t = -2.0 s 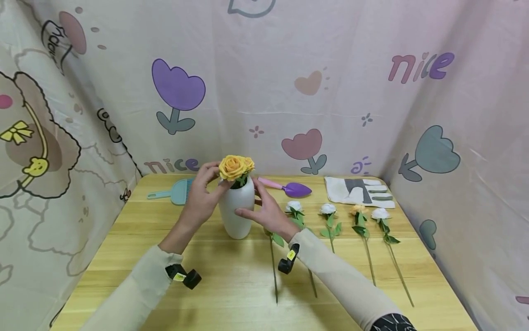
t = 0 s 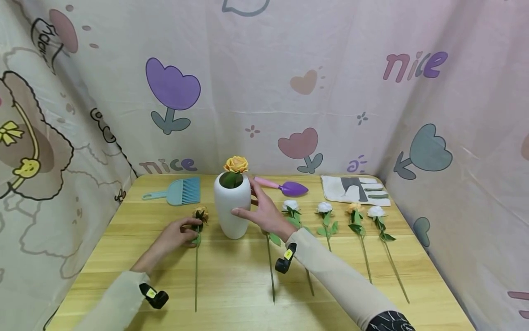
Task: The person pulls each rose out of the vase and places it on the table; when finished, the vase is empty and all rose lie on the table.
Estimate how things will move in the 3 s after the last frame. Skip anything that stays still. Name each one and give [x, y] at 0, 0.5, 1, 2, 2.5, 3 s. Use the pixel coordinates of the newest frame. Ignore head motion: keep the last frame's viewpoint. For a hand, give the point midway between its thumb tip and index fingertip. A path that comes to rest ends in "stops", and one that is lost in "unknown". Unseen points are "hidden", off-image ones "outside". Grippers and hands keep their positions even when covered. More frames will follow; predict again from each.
yellow rose: [235, 169] [235, 169] [235, 169] [189, 139] [103, 132] hidden
left hand: [191, 230] [189, 207] [220, 183] [184, 139] [106, 133] unknown

